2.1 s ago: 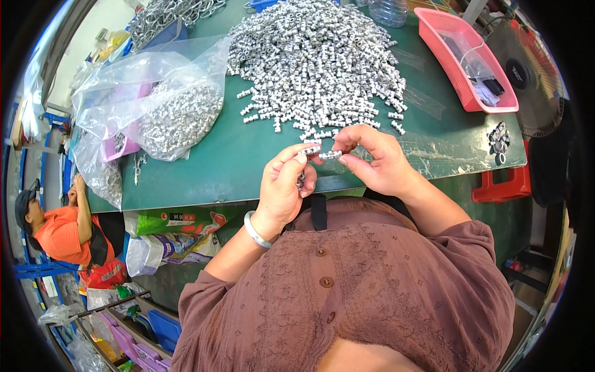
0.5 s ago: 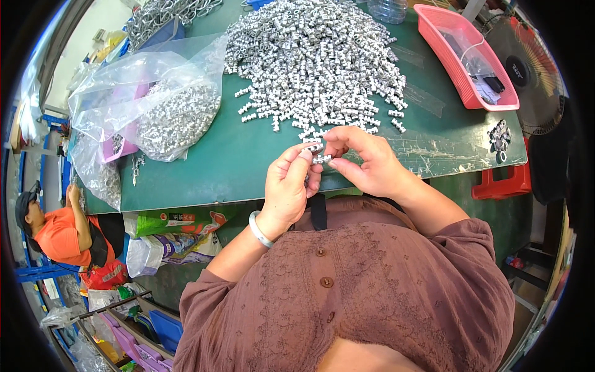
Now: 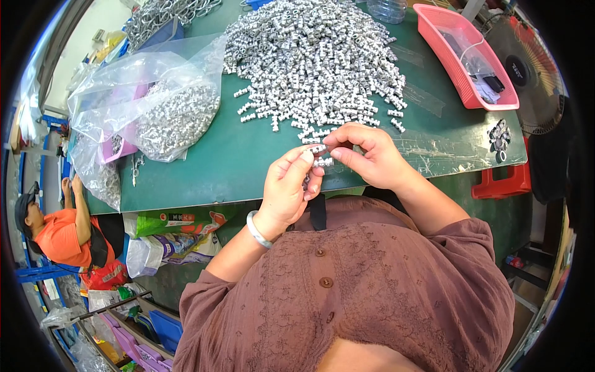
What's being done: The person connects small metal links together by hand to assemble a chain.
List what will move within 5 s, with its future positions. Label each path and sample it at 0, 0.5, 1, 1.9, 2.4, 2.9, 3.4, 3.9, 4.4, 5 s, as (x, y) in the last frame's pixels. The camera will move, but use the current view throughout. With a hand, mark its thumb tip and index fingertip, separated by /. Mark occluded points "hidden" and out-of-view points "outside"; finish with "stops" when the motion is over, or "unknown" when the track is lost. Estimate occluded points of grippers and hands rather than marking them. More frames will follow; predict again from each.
bunch of small silver metal links: (306, 181) (305, 180) (304, 180) (285, 166) (290, 164) (291, 176) (290, 168) (299, 173) (307, 162) (310, 167)
small silver metal link: (324, 163) (323, 164) (318, 164) (299, 143) (308, 138) (311, 146) (297, 152) hidden hidden hidden
small silver metal link: hidden hidden hidden hidden hidden hidden hidden hidden (337, 146) (318, 145)
left hand: (307, 152)/(321, 149) (307, 152)/(321, 157) (307, 154)/(319, 161) (286, 139)/(297, 137) (287, 133)/(296, 133) (287, 144)/(307, 139) (284, 140)/(300, 142) (302, 147)/(311, 146) (333, 161)/(328, 138) (306, 139)/(321, 139)
right hand: (337, 152)/(331, 144) (331, 155)/(327, 146) (329, 158)/(325, 151) outside (323, 136)/(313, 136) (326, 149)/(316, 137) (361, 129)/(357, 119) (349, 148)/(353, 138) (350, 146)/(342, 144) (364, 138)/(364, 129)

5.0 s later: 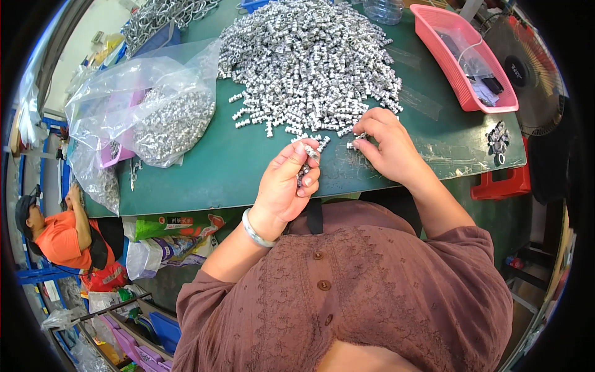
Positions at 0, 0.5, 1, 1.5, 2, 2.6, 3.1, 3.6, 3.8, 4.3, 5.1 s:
bunch of small silver metal links: (303, 173) (302, 174) (309, 161) (307, 177) (305, 176) (306, 176) (299, 174) (291, 178) (292, 179) (297, 179) (289, 177)
small silver metal link: (352, 145) (354, 151) (339, 156) (327, 158) (318, 155) (318, 158) hidden hidden hidden hidden hidden
small silver metal link: hidden hidden hidden hidden hidden hidden (322, 145) (322, 146) (320, 146) (309, 153) hidden
left hand: (300, 145)/(314, 145) (299, 146)/(312, 148) (324, 161)/(326, 149) (314, 151)/(320, 148) (305, 149)/(315, 148) (306, 149)/(313, 150) (295, 152)/(303, 153) (290, 160)/(296, 154) (291, 158)/(296, 153) (296, 151)/(306, 149) (286, 155)/(296, 156)
right hand: (359, 143)/(359, 134) (364, 154)/(361, 145) (349, 157)/(344, 153) (345, 157)/(334, 153) (364, 139)/(359, 133) (331, 162)/(329, 158) (335, 154)/(332, 147) (334, 146)/(335, 141) (332, 150)/(334, 142) (326, 154)/(324, 140) (328, 143)/(329, 138)

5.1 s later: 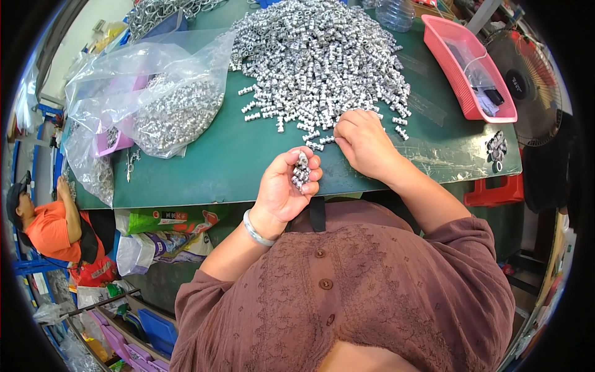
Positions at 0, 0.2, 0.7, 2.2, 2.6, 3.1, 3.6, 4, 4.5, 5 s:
bunch of small silver metal links: (300, 173) (302, 174) (303, 181) (292, 167) (295, 175) (288, 174) (291, 174) (300, 179) stops
small silver metal link: hidden hidden hidden (317, 154) (302, 153) hidden hidden hidden hidden hidden
small silver metal link: hidden hidden hidden hidden hidden (320, 149) (320, 140) (303, 153) (305, 150) (308, 145)
left hand: (297, 150)/(308, 153) (296, 152)/(307, 151) (311, 157)/(310, 151) (307, 163)/(307, 148) (290, 149)/(301, 149) (280, 149)/(292, 152) (283, 146)/(295, 154) (294, 145)/(304, 157) (290, 144)/(300, 157) (295, 144)/(304, 157)
right hand: (338, 142)/(340, 136) (337, 144)/(337, 136) (337, 148)/(339, 142) (328, 154)/(324, 152) (329, 141)/(324, 135) (329, 150)/(328, 146) (326, 148)/(319, 144) (312, 158)/(308, 152) (315, 151)/(312, 146) (315, 148)/(311, 146)

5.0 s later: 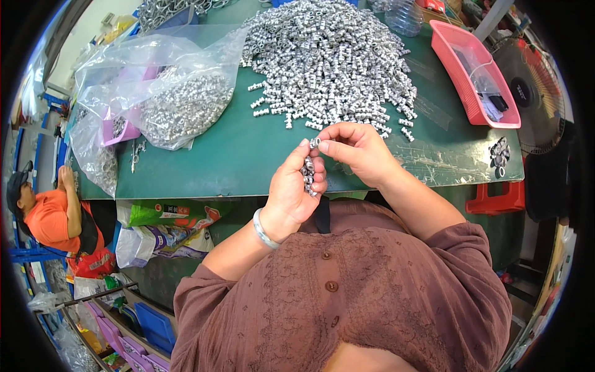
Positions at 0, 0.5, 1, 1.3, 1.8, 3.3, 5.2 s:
small silver metal link: (315, 142) (316, 143) (318, 144) (321, 145) (320, 154) hidden hidden
left hand: (302, 141)/(311, 154) (304, 142)/(313, 159) (305, 143)/(312, 161) (306, 143)/(316, 160) (309, 145)/(318, 154) (314, 145)/(315, 155) (313, 141)/(318, 139)
right hand: (322, 146)/(318, 143) (326, 145)/(320, 143) (327, 145)/(321, 141) (329, 146)/(323, 143) (331, 158)/(324, 148) (339, 153)/(334, 150) (338, 153)/(335, 122)

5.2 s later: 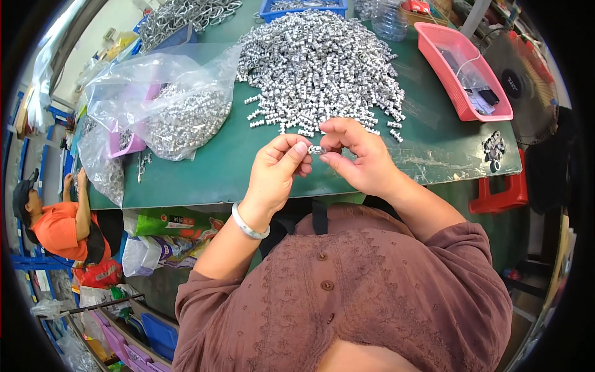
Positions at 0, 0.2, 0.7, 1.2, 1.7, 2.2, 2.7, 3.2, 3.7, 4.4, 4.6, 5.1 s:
bunch of small silver metal links: (315, 150) (308, 149) (297, 151) (296, 166) (296, 167) (295, 168) (295, 166) (300, 170) (298, 167) (299, 173) (297, 175) (294, 165)
small silver metal link: hidden hidden hidden (322, 129) (312, 141) (306, 144) hidden hidden hidden hidden hidden hidden
small silver metal link: hidden hidden hidden hidden hidden hidden (322, 132) (311, 144) (306, 143) hidden hidden hidden
small silver metal link: hidden hidden hidden hidden hidden hidden hidden hidden hidden (336, 146) (336, 148) (321, 151)
left hand: (303, 147)/(309, 145) (295, 144)/(302, 147) (290, 148)/(296, 138) (299, 142)/(308, 143) (303, 143)/(309, 141) (294, 144)/(306, 145) (285, 144)/(295, 144) (297, 144)/(306, 146) (295, 145)/(306, 147) (300, 153)/(306, 145) (301, 152)/(307, 148) (313, 156)/(316, 157)
right hand: (327, 157)/(322, 128) (326, 156)/(322, 128) (328, 138)/(331, 125) (332, 134)/(328, 126) (326, 143)/(321, 137) (331, 143)/(329, 134) (331, 135)/(331, 131) (325, 143)/(320, 136) (342, 137)/(341, 133) (347, 146)/(341, 141) (344, 147)/(341, 142) (331, 155)/(328, 144)

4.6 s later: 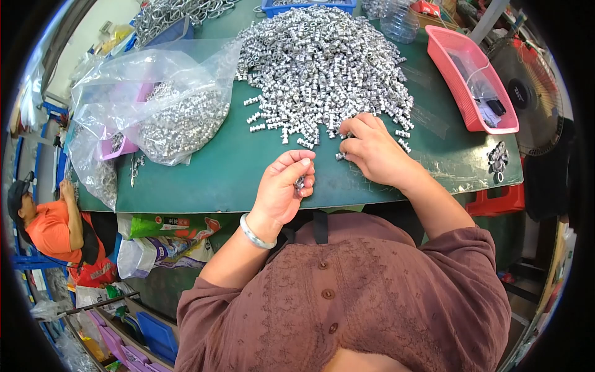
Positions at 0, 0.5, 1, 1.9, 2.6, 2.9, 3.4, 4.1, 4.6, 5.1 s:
bunch of small silver metal links: (300, 184) (298, 174) (299, 173) (290, 178) (300, 186) (293, 182) (289, 176) (296, 182) (287, 181) (279, 182)
small silver metal link: (341, 155) (327, 161) (325, 165) hidden hidden hidden hidden hidden hidden hidden
small silver metal link: hidden hidden hidden hidden (313, 152) (300, 159) hidden hidden hidden hidden
small silver metal link: hidden hidden hidden hidden hidden (321, 140) (321, 140) (308, 161) (295, 161) hidden
left hand: (304, 159)/(311, 156) (318, 166)/(321, 166) (319, 169)/(321, 161) (283, 169)/(288, 157) (302, 159)/(307, 154) (289, 156)/(298, 156) (282, 158)/(294, 162) (295, 157)/(305, 153) (283, 155)/(295, 157) (274, 161)/(282, 155)
right hand: (350, 155)/(346, 150) (337, 165)/(336, 155) (336, 169)/(334, 154) (324, 139)/(331, 141) (326, 157)/(329, 153) (330, 148)/(332, 142) (330, 148)/(336, 143) (323, 158)/(319, 157) (319, 166)/(319, 154) (312, 166)/(308, 150)

